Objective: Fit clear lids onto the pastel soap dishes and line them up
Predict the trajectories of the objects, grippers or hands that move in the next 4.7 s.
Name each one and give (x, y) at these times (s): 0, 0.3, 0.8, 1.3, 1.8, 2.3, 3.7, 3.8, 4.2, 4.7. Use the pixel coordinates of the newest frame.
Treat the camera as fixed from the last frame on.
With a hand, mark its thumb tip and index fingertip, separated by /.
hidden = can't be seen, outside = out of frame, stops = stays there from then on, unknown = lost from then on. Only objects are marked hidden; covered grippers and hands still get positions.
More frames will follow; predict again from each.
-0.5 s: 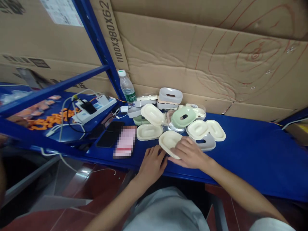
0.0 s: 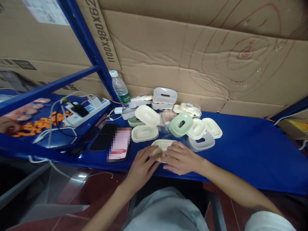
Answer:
green slotted soap dish: (181, 124) (180, 124) (195, 120) (173, 162) (167, 163) (167, 164) (165, 158) (165, 159) (166, 157) (166, 154)
cream oval tray: (163, 150) (162, 162) (170, 166) (163, 168) hidden hidden hidden hidden hidden hidden
clear lid with sticker: (171, 146) (171, 146) (171, 146) (171, 146) (171, 146) (171, 146) (162, 157) (162, 158) (164, 155) (165, 153)
left hand: (157, 160)/(162, 154) (155, 174)/(160, 166) (166, 178)/(169, 171) (163, 175)/(160, 156) (161, 175)/(163, 162) (160, 174)/(162, 158) (162, 171)/(159, 151) (162, 170)/(158, 150) (164, 168)/(160, 146) (162, 168)/(158, 145)
right hand: (163, 167)/(161, 160) (182, 137)/(179, 130) (197, 140)/(193, 129) (166, 176)/(161, 165) (199, 143)/(193, 133) (208, 153)/(204, 142) (174, 171)/(166, 160) (174, 171)/(167, 160) (174, 168)/(168, 155) (176, 168)/(170, 152)

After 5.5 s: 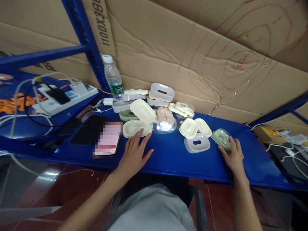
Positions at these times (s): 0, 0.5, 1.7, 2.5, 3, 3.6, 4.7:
grey slotted soap dish: (197, 143) (172, 159) (173, 146) (167, 151) (164, 152) (167, 156) (176, 156)
clear lid with sticker: hidden hidden (186, 124) (186, 137) (165, 151) (168, 154) (177, 154)
left hand: (151, 148)/(152, 134) (165, 173)/(170, 159) (165, 157)/(168, 150) (158, 161)/(160, 150) (159, 163)/(158, 139) (160, 167)/(162, 144) (159, 164)/(161, 144)
right hand: (221, 144)/(231, 137) (186, 151)/(182, 139) (184, 155)/(183, 141) (185, 143)/(186, 131) (170, 165)/(166, 151) (173, 170)/(170, 154) (180, 169)/(179, 154)

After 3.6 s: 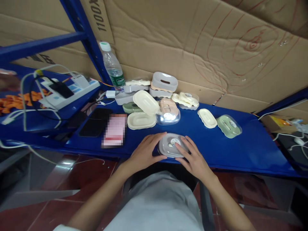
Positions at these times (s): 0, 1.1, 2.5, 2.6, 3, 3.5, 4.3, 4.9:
grey slotted soap dish: (172, 146) (181, 145) (220, 136) stops
clear lid with sticker: (173, 144) (182, 144) (221, 134) stops
cream oval tray: (141, 121) (141, 121) (161, 135) (160, 136) (159, 139) hidden hidden hidden
pink slotted soap dish: (168, 108) (168, 108) (169, 107) (169, 107) (167, 128) (161, 137) (162, 142) (162, 142)
clear lid with sticker: (168, 116) (168, 116) (168, 116) (168, 116) (168, 116) (168, 116) (189, 119) (178, 138)
left hand: (165, 156)/(166, 134) (164, 153)/(166, 135) (154, 144)/(153, 144) (154, 145)/(152, 143) (154, 146)/(151, 126) (154, 148)/(155, 130) (155, 153)/(158, 139) (156, 154)/(156, 132)
right hand: (178, 159)/(174, 144) (185, 158)/(183, 144) (171, 119)/(168, 112) (167, 118)/(167, 111) (179, 140)/(172, 131) (170, 148)/(162, 140) (183, 133)/(186, 123) (180, 150)/(179, 137)

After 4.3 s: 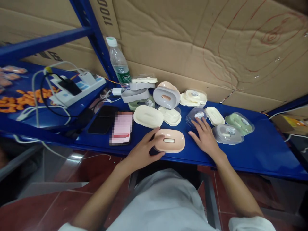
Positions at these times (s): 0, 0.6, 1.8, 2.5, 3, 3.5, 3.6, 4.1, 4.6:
clear lid with sticker: (197, 117) (186, 137) (170, 140) (168, 136) (168, 136) (168, 136) (168, 136) (168, 136) (167, 138)
left hand: (162, 151)/(165, 137) (163, 152)/(163, 130) (142, 139)/(141, 123) (113, 122)/(95, 116) (114, 117)/(96, 112) (115, 117)/(98, 111) (115, 117)/(98, 111) (126, 127)/(121, 118) (161, 151)/(162, 134)
right hand: (190, 131)/(192, 121) (188, 149)/(187, 135) (172, 154)/(167, 141) (168, 152)/(164, 137) (169, 151)/(164, 137) (169, 150)/(164, 136) (169, 150)/(164, 136) (170, 152)/(164, 139) (170, 155)/(163, 142)

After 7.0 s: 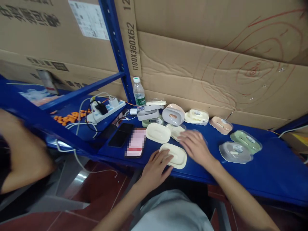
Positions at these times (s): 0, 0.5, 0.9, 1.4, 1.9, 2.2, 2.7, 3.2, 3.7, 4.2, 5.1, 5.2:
clear lid with sticker: (197, 139) (197, 139) (197, 139) (197, 139) (197, 139) (197, 139) (197, 139) (197, 138) (193, 143) (197, 140) (175, 153) (175, 153)
grey slotted soap dish: (172, 116) (175, 115) (177, 114) (184, 143) (176, 151) (175, 151) (175, 152) (174, 155) stops
left hand: (170, 165)/(174, 156) (170, 165)/(173, 157) (170, 165)/(173, 158) (167, 163)/(166, 147) (169, 163)/(171, 152) (168, 163)/(172, 153) (167, 162)/(172, 151) (168, 165)/(170, 159) (168, 166)/(167, 147) stops
right hand: (181, 144)/(175, 138) (182, 126)/(179, 120) (181, 121)/(179, 116) (192, 155)/(187, 149) (182, 161)/(176, 157) (177, 163)/(175, 157) (178, 164)/(174, 157) (189, 151)/(189, 142) (196, 153)/(195, 145) (193, 150)/(200, 142) (186, 167)/(183, 157) (186, 167)/(183, 157)

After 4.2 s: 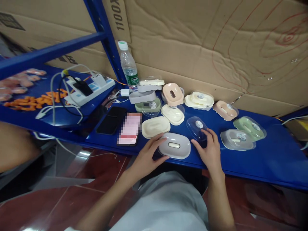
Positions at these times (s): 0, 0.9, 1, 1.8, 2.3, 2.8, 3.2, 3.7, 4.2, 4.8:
clear lid with sticker: (198, 128) (174, 141) (174, 142) (186, 140) (214, 120) stops
grey slotted soap dish: (174, 146) (174, 145) (174, 145) (185, 142) (213, 123) stops
cream oval tray: (156, 127) (156, 127) (156, 127) (156, 127) (167, 136) (171, 142) (167, 141) (164, 134) (164, 137) (164, 140)
cream oval tray: (172, 114) (172, 114) (172, 114) (172, 114) (172, 114) (181, 118) (186, 128) (193, 132) (195, 133) (195, 133)
pink slotted soap dish: (173, 94) (173, 94) (173, 94) (173, 94) (173, 94) (173, 94) (173, 94) (173, 94) (173, 93) (173, 132)
left hand: (166, 155)/(167, 139) (166, 155)/(166, 137) (166, 155)/(167, 138) (165, 153)/(166, 138) (165, 151)/(169, 146) (164, 152)/(168, 153) (162, 151)/(167, 150) (157, 145)/(162, 143) (158, 146)/(163, 143) (157, 146)/(159, 138)
right hand: (194, 139)/(201, 130) (186, 157)/(183, 147) (185, 158)/(183, 148) (194, 154)/(194, 145) (184, 137)/(179, 128) (184, 130)/(184, 127) (198, 139)/(196, 136) (199, 144)/(197, 140) (171, 108)/(171, 99) (186, 145)/(179, 136)

